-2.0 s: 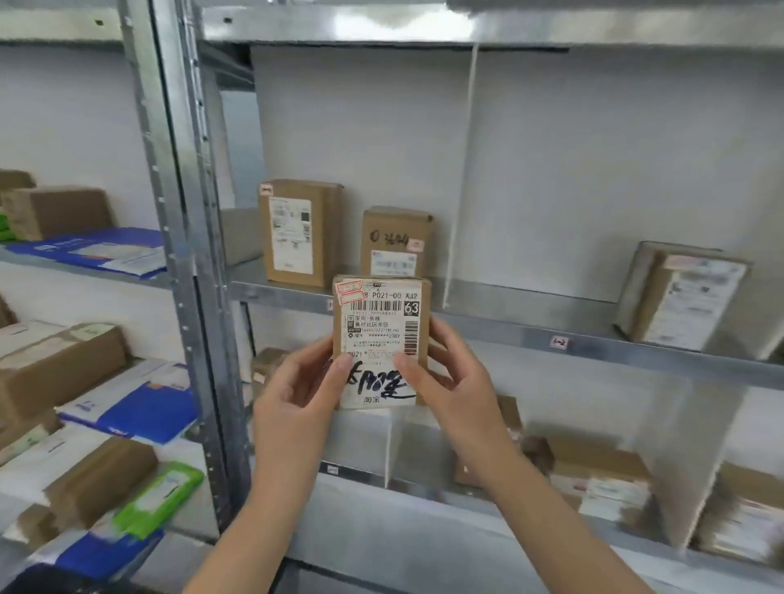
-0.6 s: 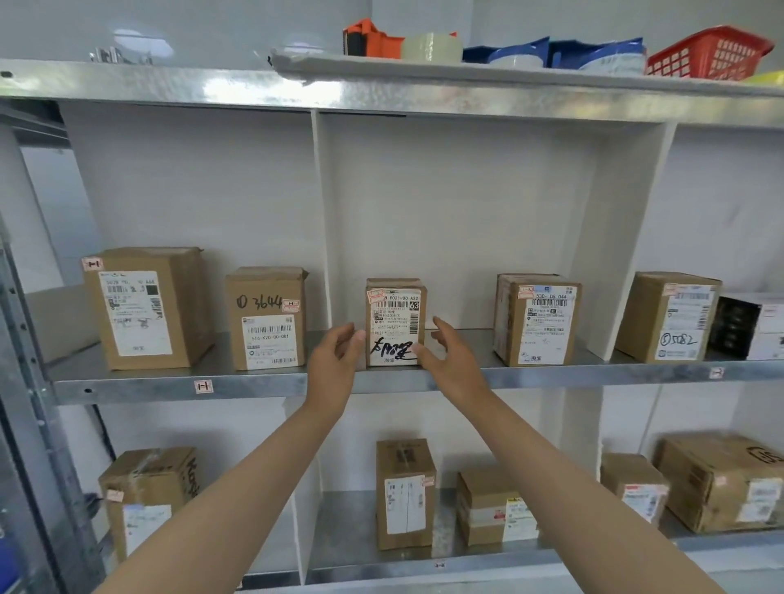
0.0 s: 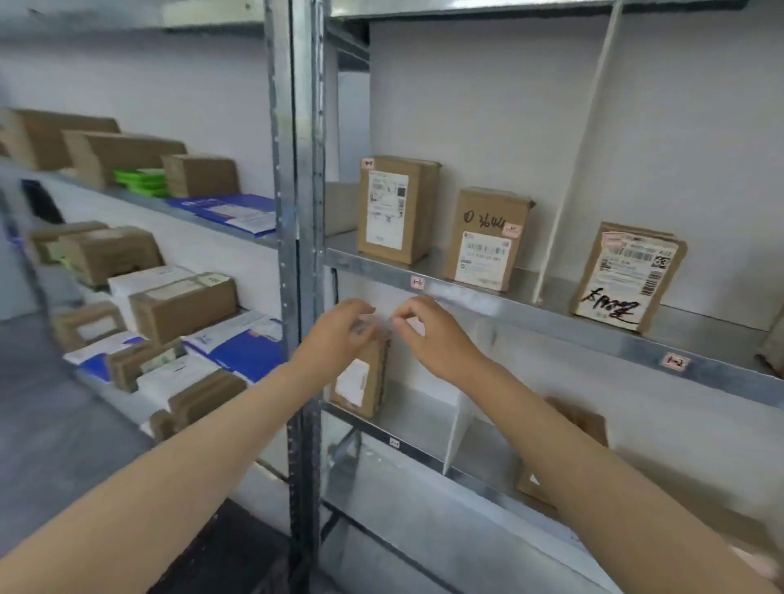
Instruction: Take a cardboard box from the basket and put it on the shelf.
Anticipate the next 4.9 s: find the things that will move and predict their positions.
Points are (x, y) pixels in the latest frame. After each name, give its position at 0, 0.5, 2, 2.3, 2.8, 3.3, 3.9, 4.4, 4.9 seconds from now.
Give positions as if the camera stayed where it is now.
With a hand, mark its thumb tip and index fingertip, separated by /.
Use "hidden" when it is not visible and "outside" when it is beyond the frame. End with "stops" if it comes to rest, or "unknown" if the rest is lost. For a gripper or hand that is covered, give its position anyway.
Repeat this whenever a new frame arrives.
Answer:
taped cardboard box with red print: hidden (150, 532) (150, 532) (146, 532) (148, 559) (102, 524) (64, 407) (36, 386) outside
left hand: (378, 326)/(375, 311) (124, 428)/(118, 412) (127, 546)/(110, 547) (144, 545)/(133, 548) (132, 564)/(121, 564) (74, 532)/(61, 536) (5, 410)/outside outside outside
right hand: (396, 320)/(394, 327) (188, 400)/(186, 386) (148, 522)/(151, 506) (153, 528)/(158, 497) (156, 534)/(156, 530) (119, 483)/(110, 482) (75, 359)/(90, 355) (83, 333)/(59, 329) (2, 343)/(0, 347)

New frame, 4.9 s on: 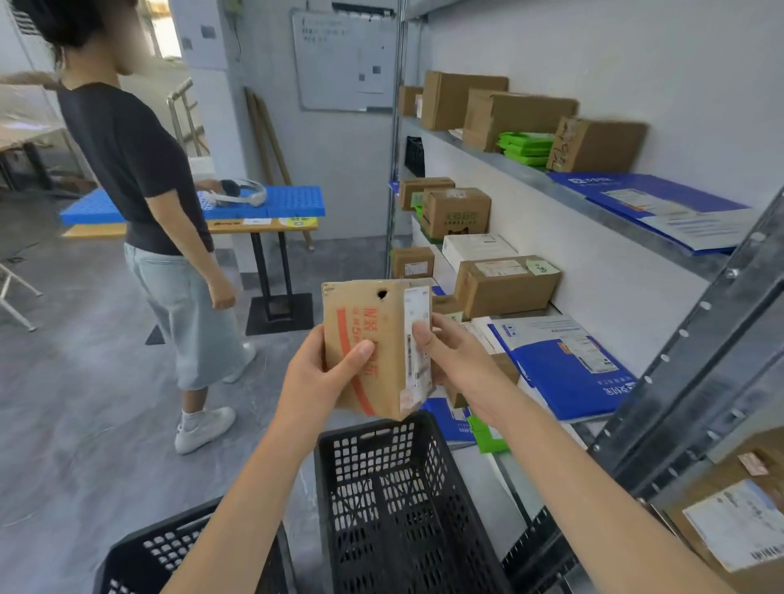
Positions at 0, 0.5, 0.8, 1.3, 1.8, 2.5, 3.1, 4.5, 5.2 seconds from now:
taped cardboard box with red print: (377, 347) (379, 313) (381, 328) (385, 289) (379, 307) (363, 300) (452, 353) outside outside
left hand: (370, 345)/(359, 323) (337, 310)/(326, 281) (353, 329)/(328, 272) (335, 300)/(320, 304) (348, 322)/(329, 295) (334, 290)/(317, 276) (426, 337)/(413, 318) outside outside
right hand: (411, 322)/(403, 317) (413, 311)/(414, 283) (416, 327)/(416, 293) (411, 308)/(429, 299) (390, 306)/(421, 255) (373, 286)/(401, 235) (464, 349)/(504, 301) outside outside

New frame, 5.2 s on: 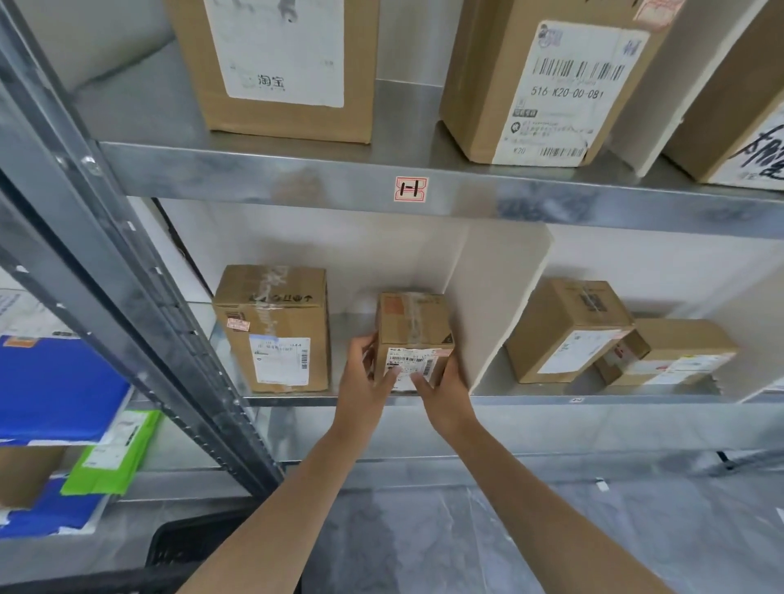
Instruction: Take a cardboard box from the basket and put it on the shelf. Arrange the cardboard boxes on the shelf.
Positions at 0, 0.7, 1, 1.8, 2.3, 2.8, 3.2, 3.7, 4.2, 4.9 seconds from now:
small cardboard box with black scribble on label: (741, 116) (741, 116) (741, 116) (741, 116) (741, 116) (741, 116) (741, 116) (727, 99) (705, 69) (718, 68)
large upright cardboard box with white label: (279, 64) (279, 64) (279, 64) outside outside stops
cardboard box marked 3644: (551, 76) (551, 76) (551, 76) (551, 76) (551, 76) (536, 16) (560, 13) stops
left hand: (402, 368)/(379, 342) (392, 308)/(402, 283) (349, 122)/(355, 83) (243, 51)/outside outside (509, 72)/outside outside outside/(730, 122) (754, 114)/(720, 92) outside
right hand: (416, 374)/(439, 346) (423, 318)/(413, 278) (434, 70)/outside (330, 55)/(331, 21) outside (573, 94)/(576, 61) outside outside outside outside

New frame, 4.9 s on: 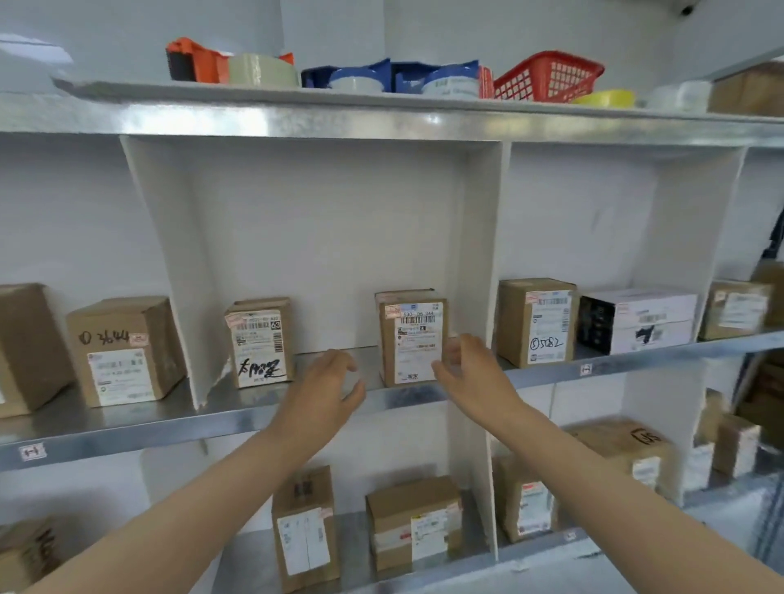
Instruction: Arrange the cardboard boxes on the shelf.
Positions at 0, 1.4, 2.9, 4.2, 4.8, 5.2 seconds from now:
cardboard box with blue-topped white label: (412, 337) (438, 319) stops
cardboard box marked 5082: (537, 322) (537, 322) (518, 308) (503, 309) stops
white box with black side: (637, 320) (637, 320) (637, 320) (619, 306) (636, 306) (636, 306)
left hand: (361, 379)/(354, 368) (423, 335)/(413, 324) (537, 325)/(519, 301) (594, 316)/(572, 308) (691, 298)/(675, 283) (781, 323)/(757, 300)
right hand: (431, 362)/(441, 355) (467, 347)/(461, 329) (542, 321)/(543, 307) (642, 327)/(646, 295) (740, 300)/(724, 281) outside

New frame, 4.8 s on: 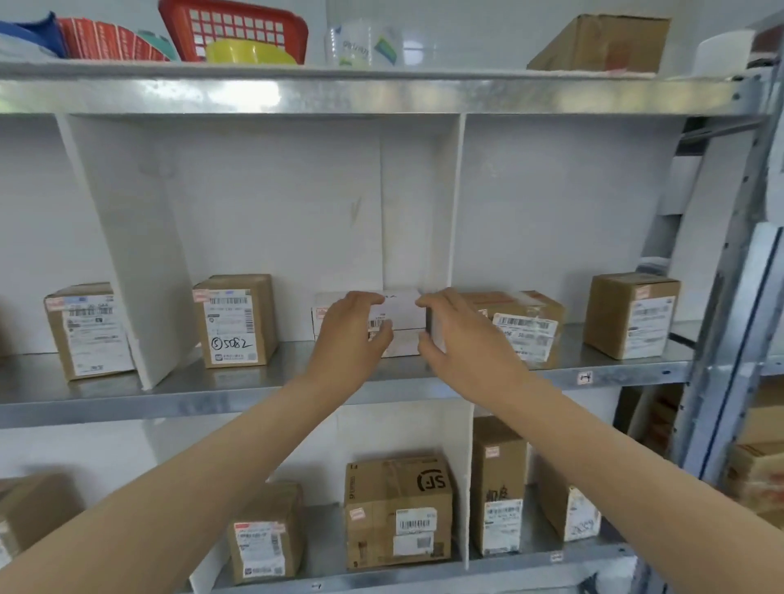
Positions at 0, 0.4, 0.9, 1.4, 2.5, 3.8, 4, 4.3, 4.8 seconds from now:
wide cardboard box labeled J4-J06: (517, 327) (517, 327) (499, 332) (478, 323) (487, 321) stops
upright cardboard box labeled 516-K20: (632, 316) (632, 316) (632, 316) (632, 316) (620, 310) (617, 304) stops
tall narrow cardboard box: (497, 486) (497, 486) (497, 486) (497, 486) (497, 486) (511, 479) (503, 477) (494, 468) (504, 455)
left hand: (385, 321)/(380, 300) (469, 365)/(464, 329) (497, 323)/(495, 276) (478, 322)/(477, 293) (622, 307)/(617, 275) (511, 469)/(490, 412) (495, 461)/(478, 411) (487, 462)/(468, 416) (504, 444)/(484, 398)
right hand: (424, 329)/(421, 302) (549, 337)/(560, 293) (548, 334)/(547, 288) (519, 318)/(510, 289) (649, 300)/(643, 271) (538, 470)/(523, 407) (521, 471)/(508, 414) (504, 464)/(495, 410) (516, 466)/(509, 399)

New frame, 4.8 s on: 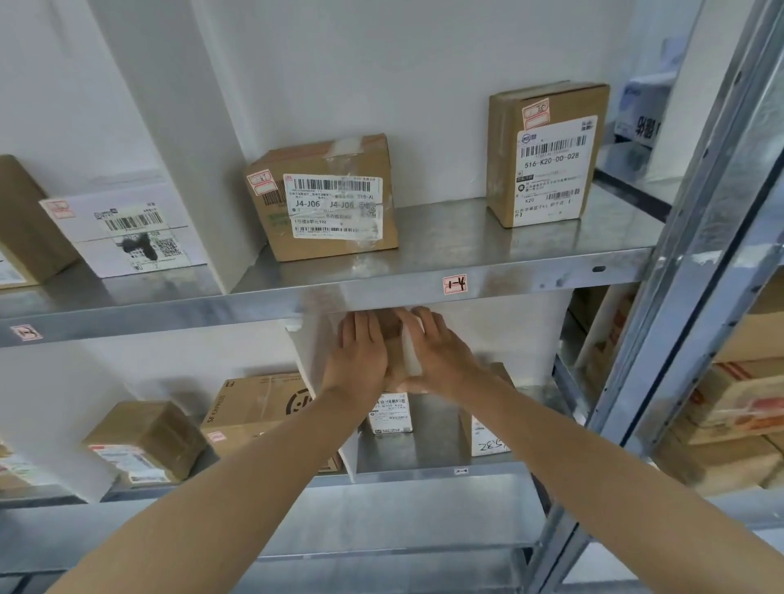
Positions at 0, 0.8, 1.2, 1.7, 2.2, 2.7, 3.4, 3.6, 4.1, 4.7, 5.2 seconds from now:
small cardboard box marked 2859: (489, 423) (484, 392) stops
small cardboard box with red-marked label: (143, 442) (143, 442) (143, 442) (143, 442) (143, 442) (140, 446) (166, 413) (155, 414) (134, 413) stops
cardboard box with SF logo: (260, 416) (260, 416) (260, 416) (260, 416) (260, 416) (260, 416) (260, 416) (260, 416) (240, 427) (233, 409) (154, 427)
left hand: (388, 362)/(362, 308) (459, 438)/(462, 391) (470, 428)/(462, 388) (322, 492)/(319, 475) outside (69, 461)/(72, 415) (133, 433)/(125, 389) (144, 414)/(139, 370) (214, 457)/(225, 387) (232, 419)/(228, 365) (37, 488)/(77, 442)
right hand: (397, 387)/(399, 307) (507, 397)/(499, 354) (478, 404)/(486, 359) (323, 486)/(345, 481) (95, 507)/(108, 457) (107, 459)/(126, 405) (154, 428)/(150, 375) (148, 424)/(156, 365) (274, 453)/(291, 385) (265, 435)/(275, 372) (82, 463)/(95, 435)

